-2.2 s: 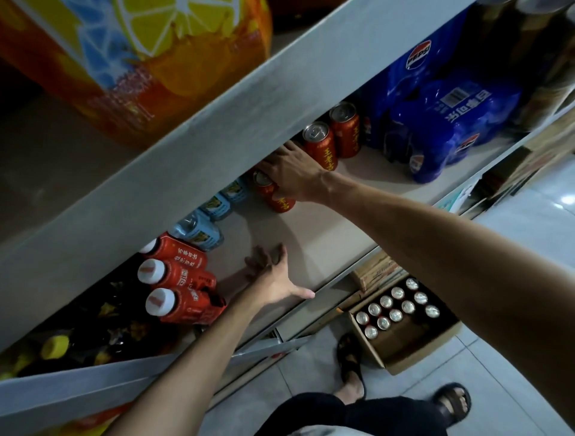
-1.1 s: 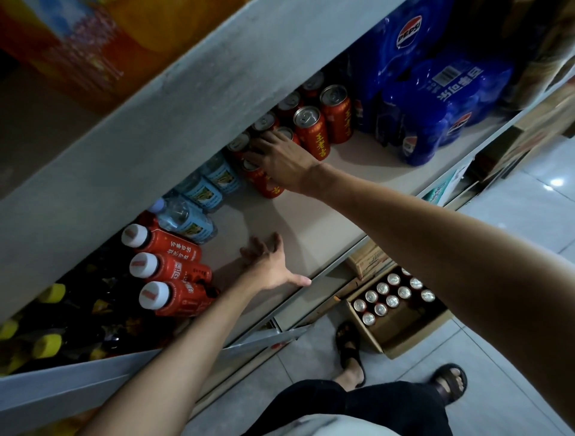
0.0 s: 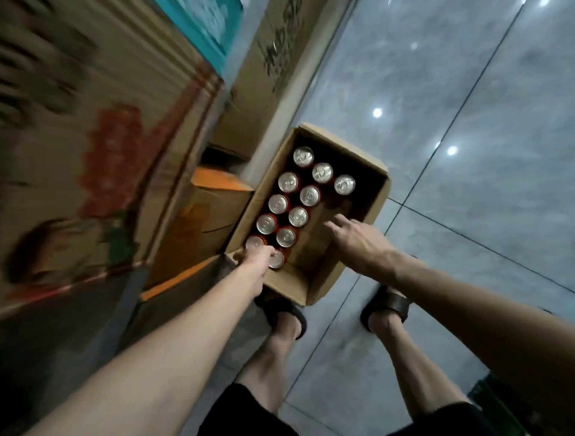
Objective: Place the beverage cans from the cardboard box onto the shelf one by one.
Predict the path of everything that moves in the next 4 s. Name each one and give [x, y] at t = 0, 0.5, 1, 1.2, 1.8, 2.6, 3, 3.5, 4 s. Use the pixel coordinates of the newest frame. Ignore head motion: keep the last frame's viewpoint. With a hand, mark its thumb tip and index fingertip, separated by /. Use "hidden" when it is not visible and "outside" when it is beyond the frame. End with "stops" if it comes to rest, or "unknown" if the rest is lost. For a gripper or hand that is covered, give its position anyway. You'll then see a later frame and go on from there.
red herbal tea can: [298, 217] [298, 219] [335, 227] [359, 232] hidden hidden hidden hidden hidden
left hand: [277, 251]/[274, 252] [276, 249]/[275, 252] [294, 275]/[261, 238] [339, 294]/[302, 218] unknown
right hand: [342, 242]/[327, 226] [303, 222]/[294, 209] [332, 248]/[338, 215] [361, 227]/[371, 184] unknown

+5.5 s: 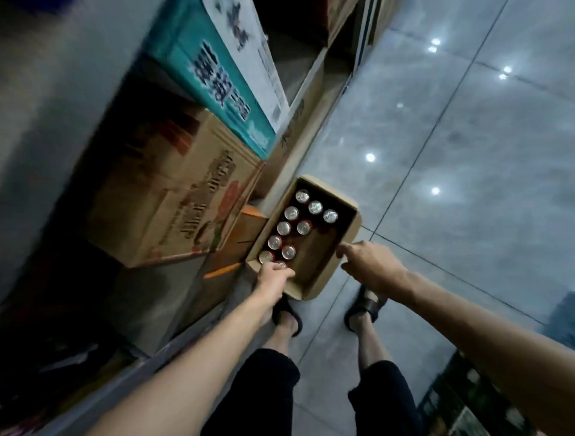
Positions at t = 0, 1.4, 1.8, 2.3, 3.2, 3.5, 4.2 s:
red herbal tea can: [304, 228] [310, 240] [216, 232] outside outside outside outside
left hand: [292, 275]/[286, 270] [312, 256]/[306, 236] [144, 386]/[184, 247] unknown
right hand: [345, 260]/[339, 254] [327, 232]/[317, 222] [133, 234]/[163, 128] unknown

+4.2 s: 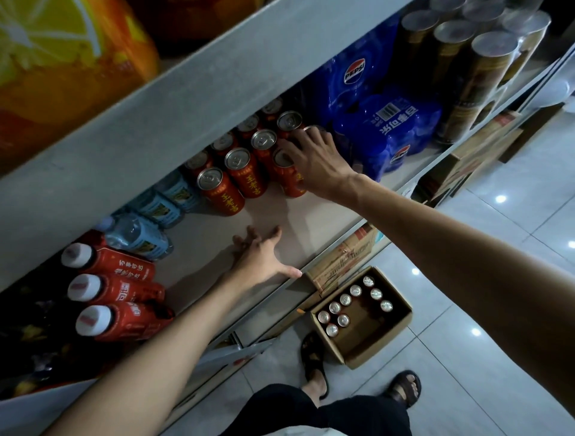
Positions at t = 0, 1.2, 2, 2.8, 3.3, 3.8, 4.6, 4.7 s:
red herbal tea can: [343, 320] [343, 320] [365, 316] [449, 260] [323, 208] [269, 191] stops
left hand: [306, 272]/[276, 225] [339, 332]/[335, 332] [349, 331]/[339, 308] [461, 284]/[440, 246] [345, 237]/[313, 193] [291, 280]/[253, 235] stops
right hand: [300, 177]/[285, 139] [349, 327]/[356, 319] [370, 311]/[373, 313] [458, 229]/[442, 238] [322, 218]/[316, 176] [270, 201]/[252, 160] [271, 195]/[250, 162] [271, 194]/[250, 161]

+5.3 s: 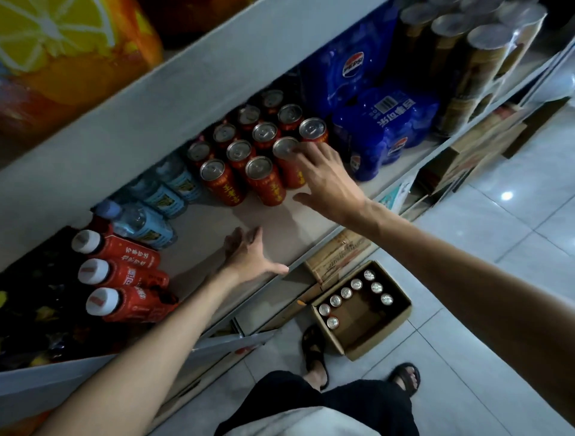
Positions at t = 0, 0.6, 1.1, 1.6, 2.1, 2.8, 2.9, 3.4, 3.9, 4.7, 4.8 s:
red herbal tea can: [332, 322] [332, 322] [332, 322] [333, 319] [366, 315] [415, 255] [408, 250] [293, 218] [242, 208] [238, 202] [238, 202]
left hand: [292, 268]/[259, 226] [363, 314]/[361, 312] [327, 321]/[318, 320] [317, 325]/[311, 321] [355, 319]/[354, 295] [422, 286]/[401, 245] [416, 283]/[393, 240] [312, 246]/[282, 206] [272, 282]/[232, 238] [263, 291]/[235, 237] [263, 291]/[235, 237]
right hand: [293, 196]/[288, 155] [409, 310]/[409, 308] [347, 327]/[355, 322] [328, 319]/[338, 319] [371, 312]/[367, 314] [427, 248]/[415, 249] [418, 241]/[405, 241] [289, 210]/[294, 184] [243, 214]/[226, 182] [244, 205]/[221, 169] [243, 206]/[224, 168]

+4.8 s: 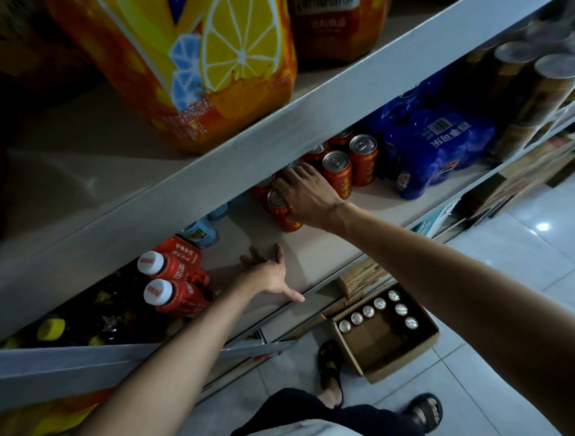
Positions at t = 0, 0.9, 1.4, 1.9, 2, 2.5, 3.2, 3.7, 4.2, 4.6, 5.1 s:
red herbal tea can: [368, 311] [368, 311] [368, 311] [368, 311] [368, 311] [369, 312] [415, 323] [484, 295] [434, 246] [405, 227] [395, 193]
left hand: [302, 299]/[276, 243] [310, 293]/[286, 246] [394, 333]/[398, 331] [360, 333]/[341, 331] [356, 334]/[338, 331] [348, 333]/[330, 318] [416, 340]/[408, 318] [480, 303]/[476, 295] [430, 268]/[427, 248] [418, 254]/[399, 228] [368, 262]/[343, 221]
right hand: [290, 214]/[276, 176] [306, 225]/[304, 179] [449, 324]/[443, 320] [389, 332]/[386, 318] [378, 322]/[375, 309] [370, 317]/[369, 314] [421, 322]/[420, 314] [508, 299]/[487, 268] [470, 239]/[439, 202] [407, 225]/[395, 198] [395, 204]/[385, 164]

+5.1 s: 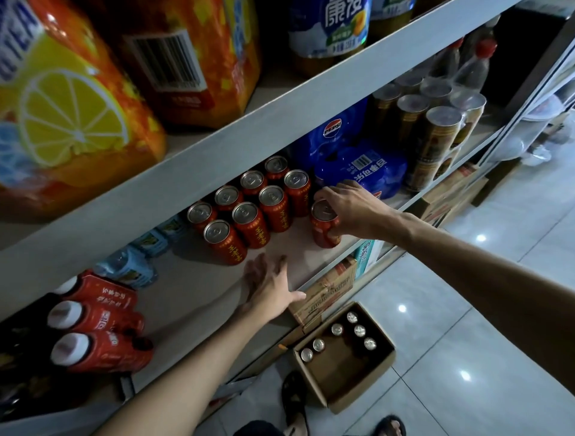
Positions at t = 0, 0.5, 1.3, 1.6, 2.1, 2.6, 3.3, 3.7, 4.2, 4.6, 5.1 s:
red herbal tea can: [325, 224] [316, 214] [314, 213] stops
red herbal tea can: [337, 330] [337, 330] [337, 330] [337, 330] [337, 330] [337, 330] [337, 330] [334, 328] [351, 347] [397, 331] [400, 304]
left hand: [307, 292]/[283, 252] [303, 285]/[286, 252] [302, 284]/[286, 253] [302, 283]/[286, 251] [302, 284]/[286, 252] [339, 292]/[341, 284] [324, 358]/[324, 360] [319, 358]/[319, 358] [343, 368]/[327, 340] [397, 349]/[384, 315] [399, 313]/[396, 304]
right hand: [326, 234]/[315, 197] [320, 220]/[310, 188] [321, 219]/[313, 186] [320, 217]/[313, 187] [320, 221]/[312, 184] [399, 295]/[388, 285] [352, 366]/[355, 358] [335, 334]/[338, 323] [356, 342]/[358, 344] [410, 323]/[401, 324] [426, 291]/[397, 273]

